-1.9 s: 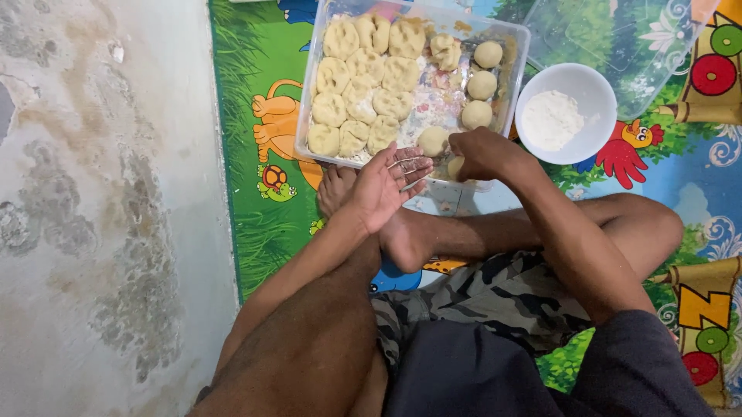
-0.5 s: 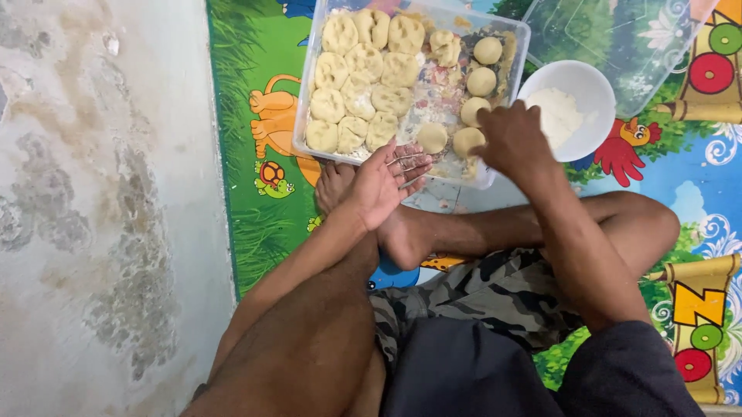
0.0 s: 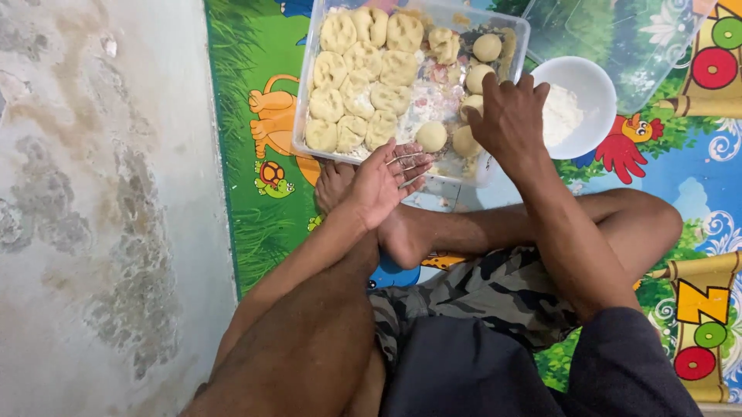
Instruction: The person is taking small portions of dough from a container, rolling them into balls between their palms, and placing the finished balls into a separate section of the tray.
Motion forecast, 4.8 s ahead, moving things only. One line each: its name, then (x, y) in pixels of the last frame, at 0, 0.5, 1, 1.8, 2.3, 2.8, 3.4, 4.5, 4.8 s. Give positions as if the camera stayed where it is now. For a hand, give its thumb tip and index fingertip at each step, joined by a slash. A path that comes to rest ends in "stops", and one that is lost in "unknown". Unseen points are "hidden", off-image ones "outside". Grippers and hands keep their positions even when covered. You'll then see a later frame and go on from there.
right hand: (473, 111)/(490, 94) (473, 88)/(487, 65) (479, 82)/(497, 22) (482, 75)/(505, 26) (466, 121)/(491, 77) (465, 117)/(490, 72) (490, 113)/(508, 98) (473, 126)/(498, 93) (440, 160)/(424, 127)

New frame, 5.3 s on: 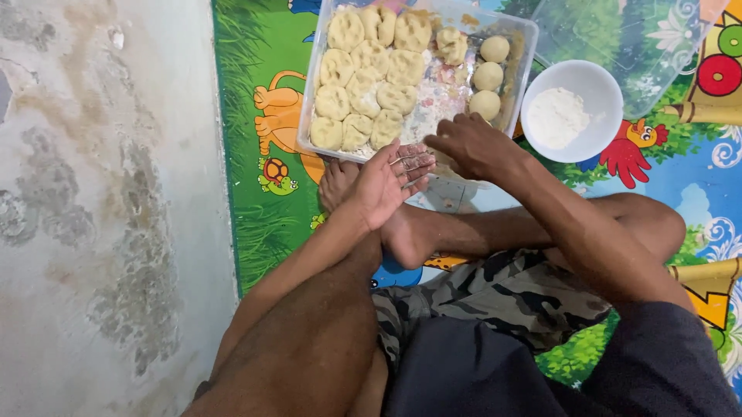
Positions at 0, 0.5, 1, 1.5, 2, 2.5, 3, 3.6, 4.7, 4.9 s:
smooth round dough ball: (442, 154) (452, 159) (463, 165) stops
rough lump of dough: (451, 45) (451, 45) (451, 45) (446, 44) (435, 50) (440, 58) (460, 30) (428, 160) (438, 162) (445, 163)
left hand: (395, 141)/(419, 149) (394, 143)/(417, 148) (394, 144)/(418, 149) (393, 145)/(416, 151) (391, 145)/(416, 151) (392, 144)/(417, 150) (392, 144)/(417, 151) (432, 168)/(426, 150) (438, 175)/(432, 161) (443, 183)/(440, 162)
right hand: (456, 161)/(430, 142) (475, 159)/(434, 156) (460, 87)/(449, 67) (456, 53)/(449, 33) (451, 59)/(440, 32) (447, 69)/(446, 48) (467, 32)/(457, 14) (424, 160)/(427, 152) (444, 147)/(442, 142) (471, 132)/(451, 145)

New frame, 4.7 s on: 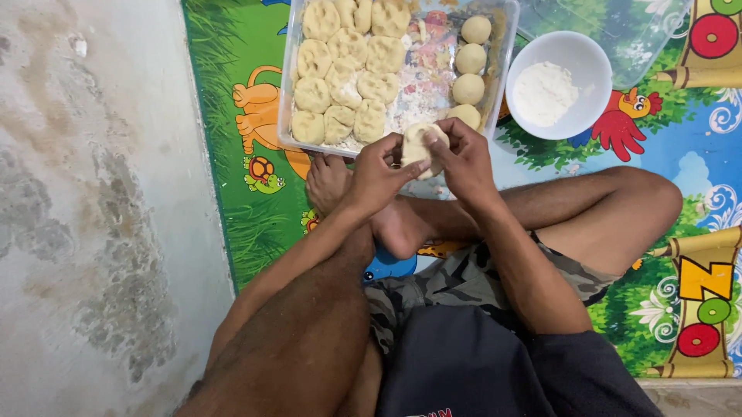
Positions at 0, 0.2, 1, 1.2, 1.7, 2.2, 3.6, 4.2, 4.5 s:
rough lump of dough: (423, 148) (430, 149) (551, 82) (557, 76) (542, 90) (556, 83) (567, 84) (570, 77) (575, 78)
left hand: (425, 163)/(418, 149) (430, 170)/(426, 149) (392, 133)/(399, 124) (402, 142)/(408, 137) (406, 145)/(409, 137) (408, 149)/(410, 142) (408, 149)/(413, 144) stops
right hand: (429, 134)/(427, 129) (455, 116)/(436, 131) (559, 86)/(569, 88) (566, 90)/(575, 68) (539, 112)/(551, 69) (564, 97)/(573, 70) (566, 92)/(573, 71) (560, 70)/(577, 90) (568, 85)/(585, 64)

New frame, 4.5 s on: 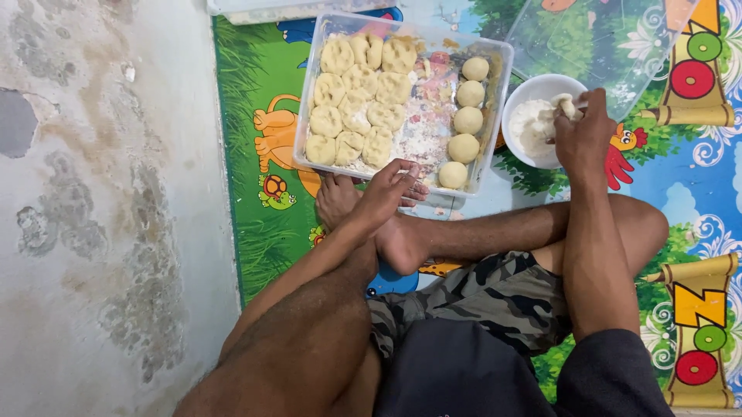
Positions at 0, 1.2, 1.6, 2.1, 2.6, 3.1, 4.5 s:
rough lump of dough: (567, 108) (568, 112) (577, 113) (594, 90) (424, 124) (425, 136) (414, 134)
left hand: (415, 171)/(420, 168) (416, 169)/(421, 170) (417, 172)/(422, 171) (416, 170)/(418, 168) (400, 146)/(397, 136) (425, 145)/(422, 135) (405, 133)/(410, 131)
right hand: (562, 114)/(576, 96) (573, 97)/(571, 99) (555, 108)/(565, 109) (583, 75)/(575, 89) (423, 133)/(423, 110) (438, 117)/(431, 138) (423, 138)/(427, 124)

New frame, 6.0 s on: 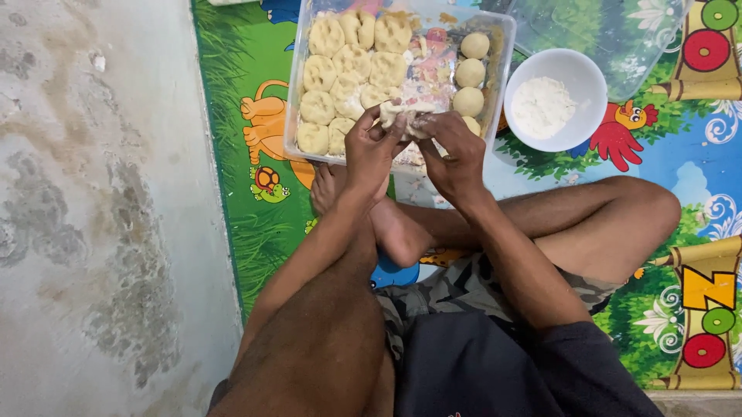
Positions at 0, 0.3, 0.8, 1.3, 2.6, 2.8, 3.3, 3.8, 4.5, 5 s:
rough lump of dough: (402, 118) (394, 113) (408, 122) (432, 125) (436, 116) (448, 119) (449, 117) (454, 114) (455, 119) (434, 117)
left hand: (400, 119)/(394, 107) (399, 124)/(390, 105) (407, 132)/(397, 108) (421, 140)/(416, 114) (403, 134)/(402, 120) (402, 134)/(403, 122) (400, 139)/(399, 127) (400, 137)/(402, 128) (403, 136)/(406, 129) (403, 139)/(406, 133)
right hand: (414, 130)/(414, 124) (428, 126)/(420, 128) (428, 126)/(436, 94) (440, 99)/(433, 93) (443, 90)/(446, 101) (430, 93)/(443, 109) (443, 104)/(439, 107) (429, 116)/(445, 110) (437, 109)/(453, 114) (438, 103)/(429, 93)

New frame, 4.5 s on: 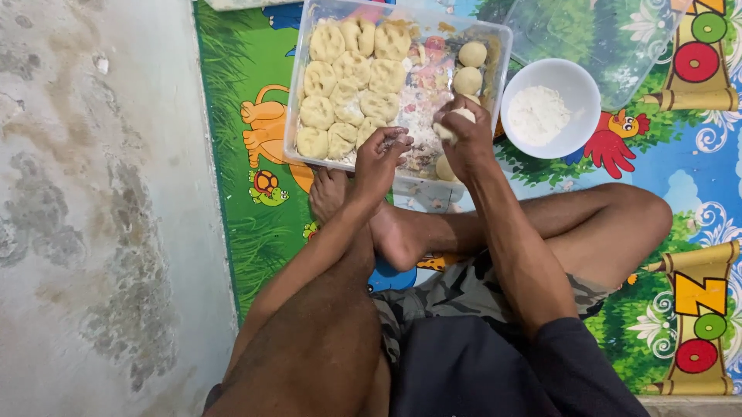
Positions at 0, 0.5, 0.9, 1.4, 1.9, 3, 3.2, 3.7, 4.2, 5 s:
rough lump of dough: (454, 123) (433, 120) (444, 125) (433, 122) (401, 133) (396, 125) (414, 133) (433, 128) (431, 127) (399, 129)
left hand: (403, 139)/(406, 132) (403, 142)/(406, 136) (407, 142)/(409, 137) (407, 143)/(410, 139) (389, 132)/(385, 123) (397, 137)/(384, 113) (393, 137)/(375, 115) (382, 130)/(378, 119) (389, 134)/(381, 118) (390, 139)/(383, 131)
right hand: (437, 113)/(453, 117) (438, 107)/(429, 97) (439, 120)/(446, 100) (451, 104)/(433, 94) (396, 142)/(398, 113) (397, 130)/(395, 115) (391, 137)/(410, 123) (409, 133)/(424, 130) (397, 130)/(421, 137) (407, 144)/(410, 112)

